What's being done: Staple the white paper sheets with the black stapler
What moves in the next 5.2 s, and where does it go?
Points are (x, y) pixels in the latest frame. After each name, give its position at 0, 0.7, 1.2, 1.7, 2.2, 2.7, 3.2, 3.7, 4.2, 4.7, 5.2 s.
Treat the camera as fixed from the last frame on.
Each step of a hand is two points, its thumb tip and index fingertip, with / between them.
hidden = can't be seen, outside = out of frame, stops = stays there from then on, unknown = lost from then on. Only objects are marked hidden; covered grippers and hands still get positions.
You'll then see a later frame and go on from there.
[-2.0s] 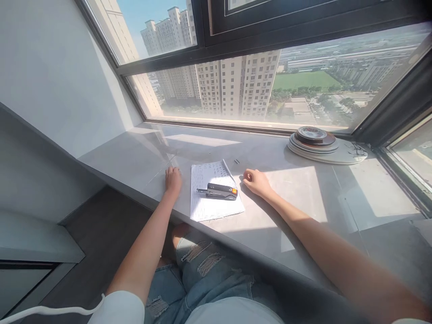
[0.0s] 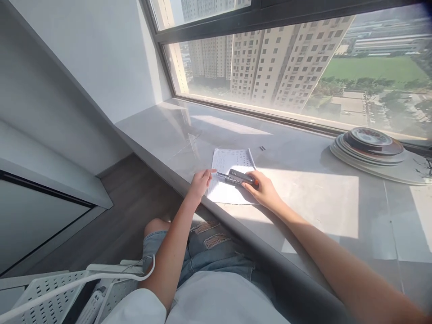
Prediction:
left hand: (213, 168)/(218, 172) (218, 179)/(217, 183) (212, 172)/(214, 172) (222, 174)/(225, 174) (224, 175)/(226, 175) (217, 176)/(217, 169) (219, 175)/(216, 170) (221, 178)/(221, 173) (223, 179)/(223, 173) unknown

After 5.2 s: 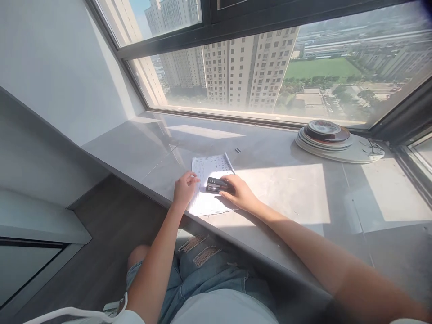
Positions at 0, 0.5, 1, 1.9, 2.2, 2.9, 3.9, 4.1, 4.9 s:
black stapler: (219, 186) (235, 178) (244, 177) (244, 178) (243, 177) stops
left hand: (198, 179)/(199, 177) (194, 179)/(197, 172) (192, 179)/(195, 174) (228, 199)/(237, 188) (228, 199)/(236, 189) (228, 200)/(235, 192) (232, 200)/(238, 193) stops
right hand: (222, 191)/(221, 181) (237, 182)/(235, 173) (250, 179)/(243, 172) (247, 180)/(238, 174) (244, 180)/(238, 175) (242, 169)/(241, 180) (241, 171)/(240, 180) stops

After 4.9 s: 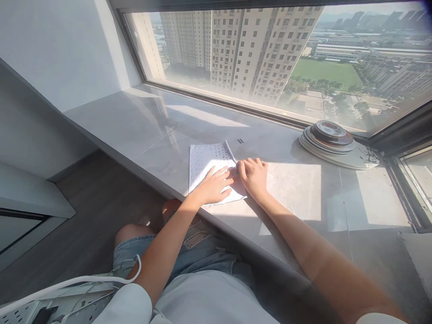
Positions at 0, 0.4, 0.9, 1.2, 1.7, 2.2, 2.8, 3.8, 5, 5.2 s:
black stapler: hidden hidden hidden hidden (246, 172) hidden hidden (167, 161) hidden hidden
white paper sheets: (215, 174) (215, 174) (215, 174) (215, 174) (215, 174) (215, 174) (199, 170) hidden hidden hidden
left hand: (230, 190)/(235, 186) (230, 190)/(235, 186) (230, 190)/(234, 186) (231, 190)/(234, 187) (231, 190)/(237, 178) (231, 187)/(236, 176) (215, 180)/(224, 171) (163, 157)/(160, 151) stops
right hand: (242, 163)/(239, 171) (242, 162)/(239, 171) (239, 165)/(239, 170) (236, 168)/(238, 171) (251, 158)/(250, 160) (251, 158)/(251, 160) (248, 159)/(249, 159) (191, 163)/(191, 157) (225, 148)/(224, 140) (210, 146)/(208, 138)

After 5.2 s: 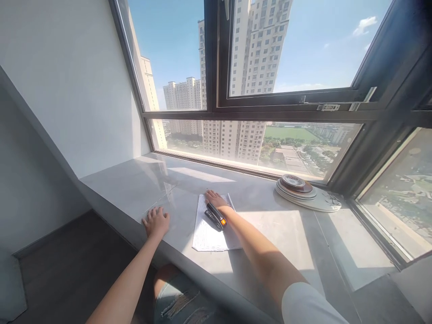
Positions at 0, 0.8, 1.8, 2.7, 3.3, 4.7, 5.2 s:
black stapler: (215, 217) (215, 217) (215, 217) (233, 217) (233, 218) (229, 219) (232, 216)
white paper sheets: (217, 223) (219, 232) (233, 232) stops
left hand: (165, 213)/(162, 209) (164, 213)/(162, 208) (203, 214)/(211, 207) (215, 225)/(218, 212) (220, 233)/(217, 212) unknown
right hand: (207, 201)/(205, 194) (205, 209)/(199, 203) (220, 205)/(215, 199) (243, 220)/(236, 209) (244, 222)/(235, 214) (240, 227)/(230, 224) (242, 221)/(234, 215)

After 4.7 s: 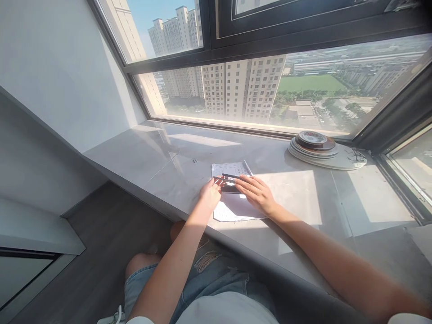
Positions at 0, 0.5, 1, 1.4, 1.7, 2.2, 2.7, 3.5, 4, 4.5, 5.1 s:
long staple strip: hidden hidden (233, 185) (237, 184) (241, 182) (268, 168) (265, 164) stops
right hand: (245, 190)/(234, 187) (247, 184)/(239, 179) (242, 182)/(240, 177) (244, 188)/(238, 185) (246, 184)/(243, 185) (269, 170)/(268, 171) (269, 172)/(264, 167) (263, 172)/(260, 172) (238, 186)/(235, 179) stops

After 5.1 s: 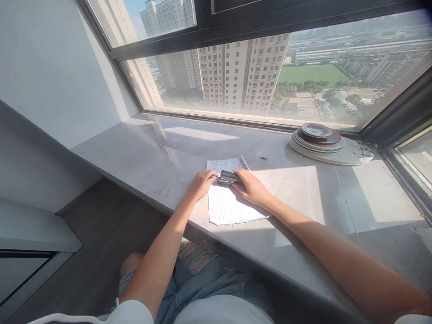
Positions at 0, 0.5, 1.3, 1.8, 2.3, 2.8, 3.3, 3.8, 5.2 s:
black stapler: (231, 178) (231, 178) (230, 179) (231, 179) (231, 178) (235, 180) (271, 187) stops
white paper sheets: (234, 192) (234, 192) (234, 192) (234, 192) (234, 192) (236, 191) (269, 199) stops
left hand: (214, 179)/(218, 177) (214, 178)/(218, 176) (215, 179)/(218, 177) (212, 175)/(211, 175) (218, 179)/(219, 178) (195, 175)/(198, 174) (195, 176)/(199, 176) (195, 176)/(198, 177) (169, 182)/(169, 178)
right hand: (235, 184)/(232, 176) (236, 184)/(232, 176) (236, 184)/(232, 176) (236, 184)/(232, 176) (235, 183)/(232, 176) (238, 184)/(242, 181) (274, 184)/(273, 183) (267, 159)/(264, 156) (204, 162)/(198, 161)

